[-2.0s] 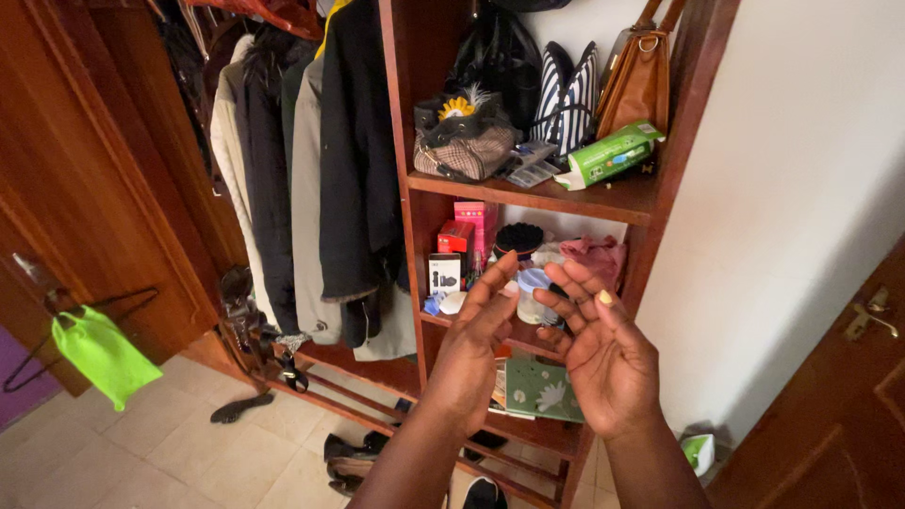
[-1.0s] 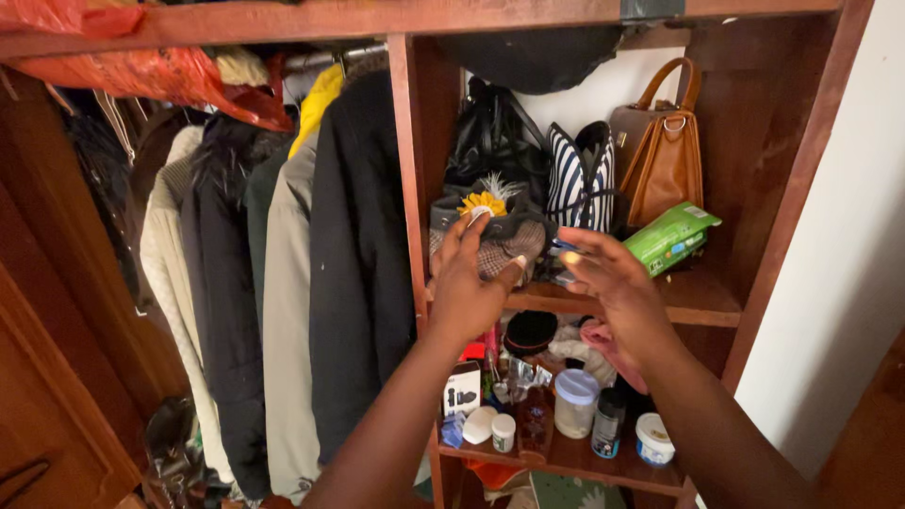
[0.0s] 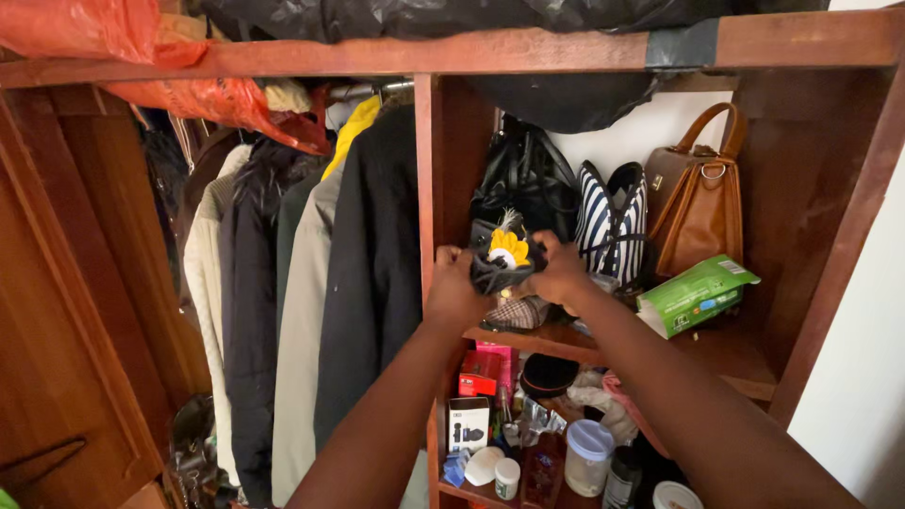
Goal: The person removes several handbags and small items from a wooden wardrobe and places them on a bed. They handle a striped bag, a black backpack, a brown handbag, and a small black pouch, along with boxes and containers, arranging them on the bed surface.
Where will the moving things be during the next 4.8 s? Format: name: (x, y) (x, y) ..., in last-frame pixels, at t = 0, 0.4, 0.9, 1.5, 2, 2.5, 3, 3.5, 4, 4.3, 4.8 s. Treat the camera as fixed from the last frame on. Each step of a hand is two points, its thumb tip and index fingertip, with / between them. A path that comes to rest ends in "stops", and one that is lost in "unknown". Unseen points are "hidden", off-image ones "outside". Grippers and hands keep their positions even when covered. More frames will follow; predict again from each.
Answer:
plaid drawstring bag with yellow flower: (508, 276) (514, 272) (520, 270) (511, 245) (520, 310) (498, 462) outside hidden hidden hidden hidden
left hand: (492, 299)/(478, 258) (516, 300)/(484, 245) (483, 256)/(476, 240) (449, 230)/(447, 202) (444, 292)/(442, 266) (410, 454)/(408, 421) outside unknown
right hand: (518, 300)/(538, 241) (541, 279)/(544, 238) (551, 253)/(567, 224) (548, 241)/(564, 177) (554, 327)/(527, 292) (593, 392)/(559, 384) outside unknown

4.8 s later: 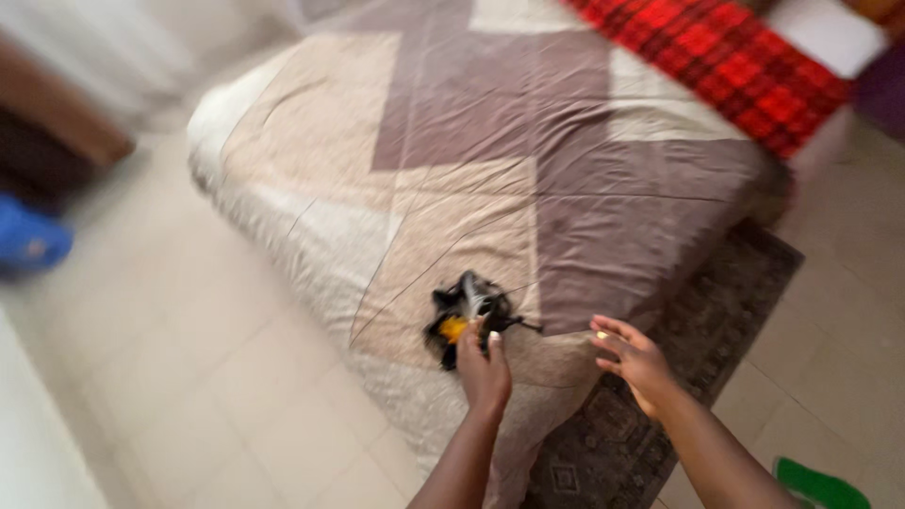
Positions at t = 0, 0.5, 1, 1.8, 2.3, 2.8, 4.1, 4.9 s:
left hand: (493, 334)/(480, 320) outside unknown
right hand: (605, 333)/(597, 320) outside unknown

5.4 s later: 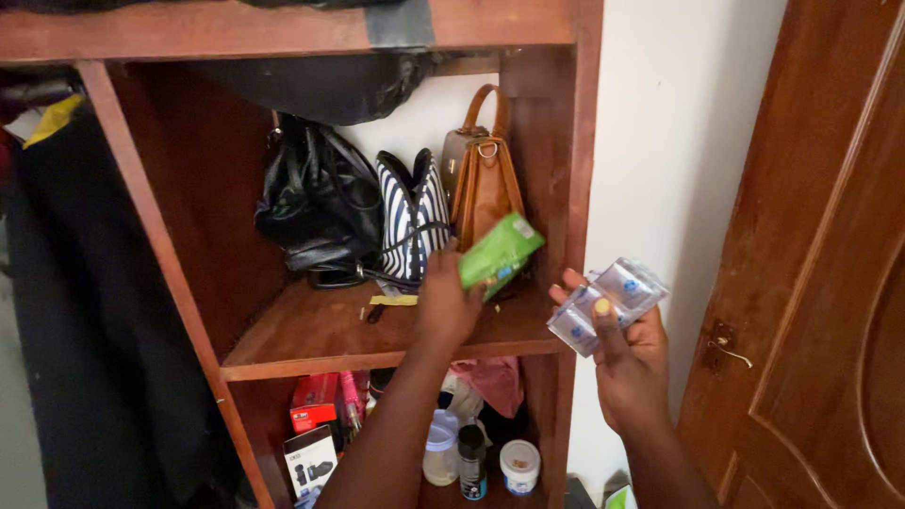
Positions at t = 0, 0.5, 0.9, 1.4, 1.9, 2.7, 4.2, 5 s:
green cardboard box: (496, 256) (405, 385) outside hidden hidden hidden hidden hidden
bunch of silver foil sachets: (607, 305) (507, 358) outside outside outside outside hidden hidden
left hand: (484, 282)/(453, 237) (362, 370)/(374, 340) outside outside outside outside unknown
right hand: (604, 301)/(602, 275) (498, 362)/(485, 336) outside/(372, 478) outside outside outside unknown

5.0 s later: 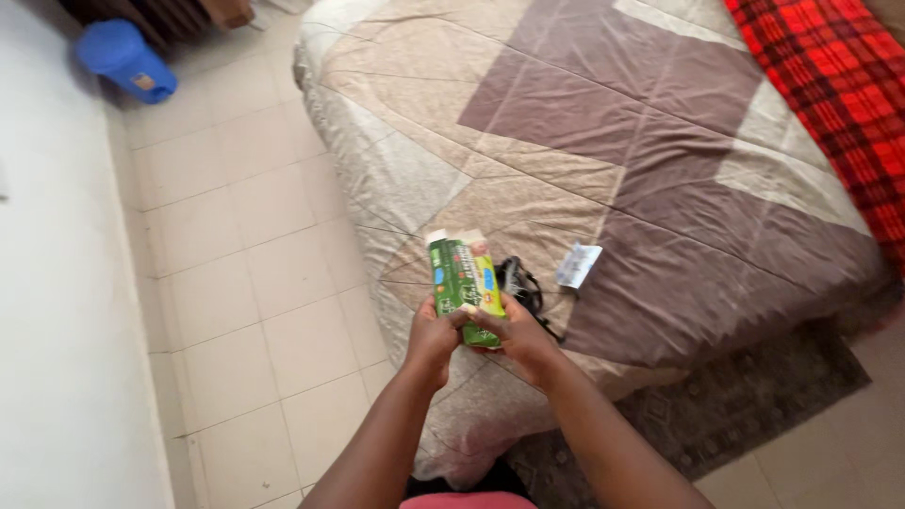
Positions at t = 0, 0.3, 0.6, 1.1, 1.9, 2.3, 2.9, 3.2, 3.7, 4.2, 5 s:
green cardboard box: (465, 287) (475, 206) (493, 176) hidden hidden hidden hidden hidden hidden hidden hidden
left hand: (468, 307)/(461, 291) (432, 266)/(419, 259) (462, 249)/(467, 248) outside unknown
right hand: (484, 309)/(481, 301) (485, 229)/(486, 239) (524, 286)/(508, 286) outside unknown

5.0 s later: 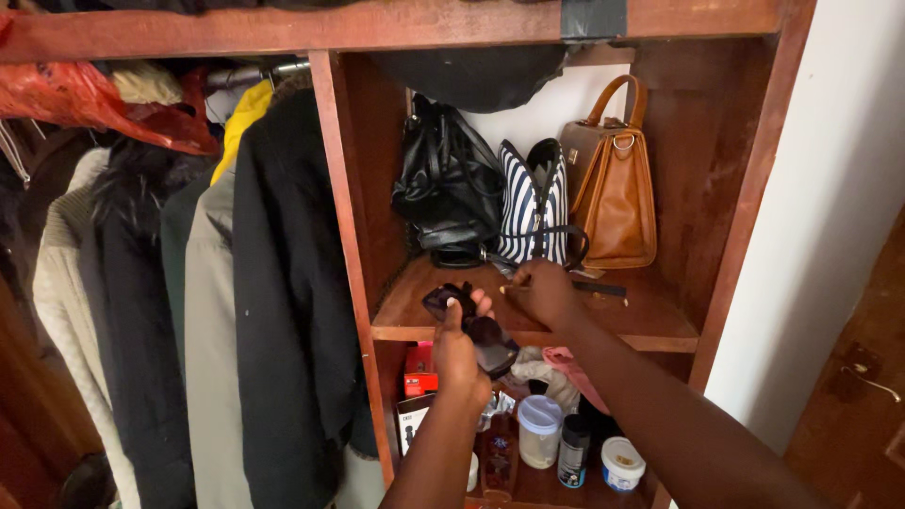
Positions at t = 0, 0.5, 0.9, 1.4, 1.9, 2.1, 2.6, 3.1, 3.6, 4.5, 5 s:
dark sunglasses: (472, 325) (475, 326) (472, 330) (487, 322) (458, 315) (440, 336) (439, 341) (410, 367) (372, 461) hidden hidden
small clear tube: (502, 264) (502, 264) (493, 278) (494, 280) (454, 293) (434, 313) (432, 317) (415, 344) (370, 431) hidden hidden
small yellow wrapper: (528, 299) (528, 299) (528, 299) (528, 299) (528, 299) (506, 305) (512, 308) (445, 302) (395, 468) hidden hidden
left hand: (451, 302)/(467, 294) (453, 303)/(466, 298) (451, 305)/(470, 308) (473, 278)/(482, 281) (454, 284)/(452, 287) (433, 300)/(434, 303) (432, 307)/(428, 310) (416, 336)/(412, 336) (371, 416)/(373, 412) unknown
right hand: (509, 292)/(517, 283) (501, 294)/(506, 287) (499, 289)/(512, 288) (523, 281)/(515, 286) (518, 285)/(510, 282) (523, 315)/(512, 304) (524, 312)/(517, 299) (460, 305)/(479, 307) (455, 312)/(464, 318) unknown

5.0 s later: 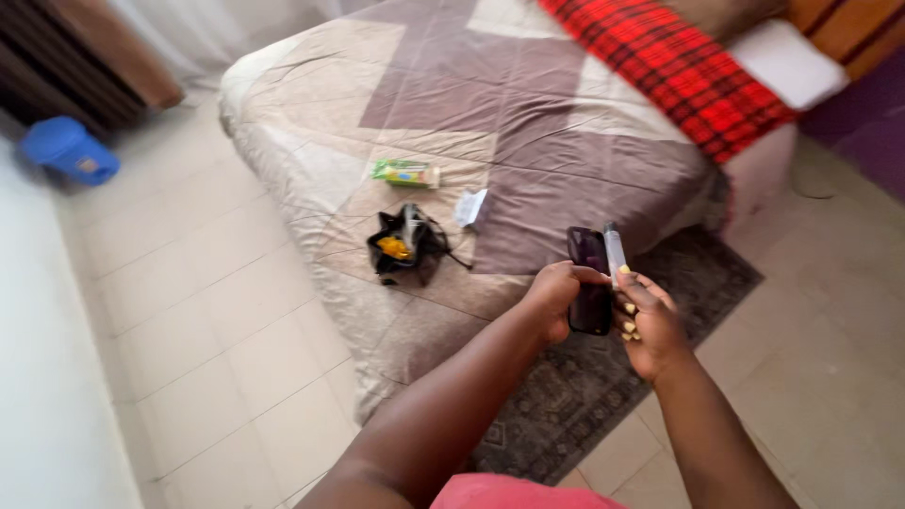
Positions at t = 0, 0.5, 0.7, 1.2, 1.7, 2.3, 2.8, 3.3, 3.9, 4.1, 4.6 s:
dark sunglasses: (588, 280) (523, 200) (511, 156) (520, 119) (520, 119) hidden hidden hidden hidden hidden hidden
small clear tube: (615, 256) (550, 183) (555, 159) (560, 199) (551, 162) hidden hidden hidden hidden hidden hidden
small yellow wrapper: (629, 328) (561, 190) (569, 155) (576, 194) (542, 150) (542, 150) hidden hidden hidden hidden hidden
left hand: (601, 270)/(601, 270) (527, 205)/(531, 214) (510, 161)/(511, 171) (491, 207)/(495, 216) (510, 193)/(514, 201) (671, 244)/(675, 258) outside unknown
right hand: (625, 268)/(619, 279) (554, 197)/(557, 204) (560, 173)/(560, 182) (562, 212)/(564, 215) (594, 178)/(580, 190) (751, 339)/(735, 331) outside unknown

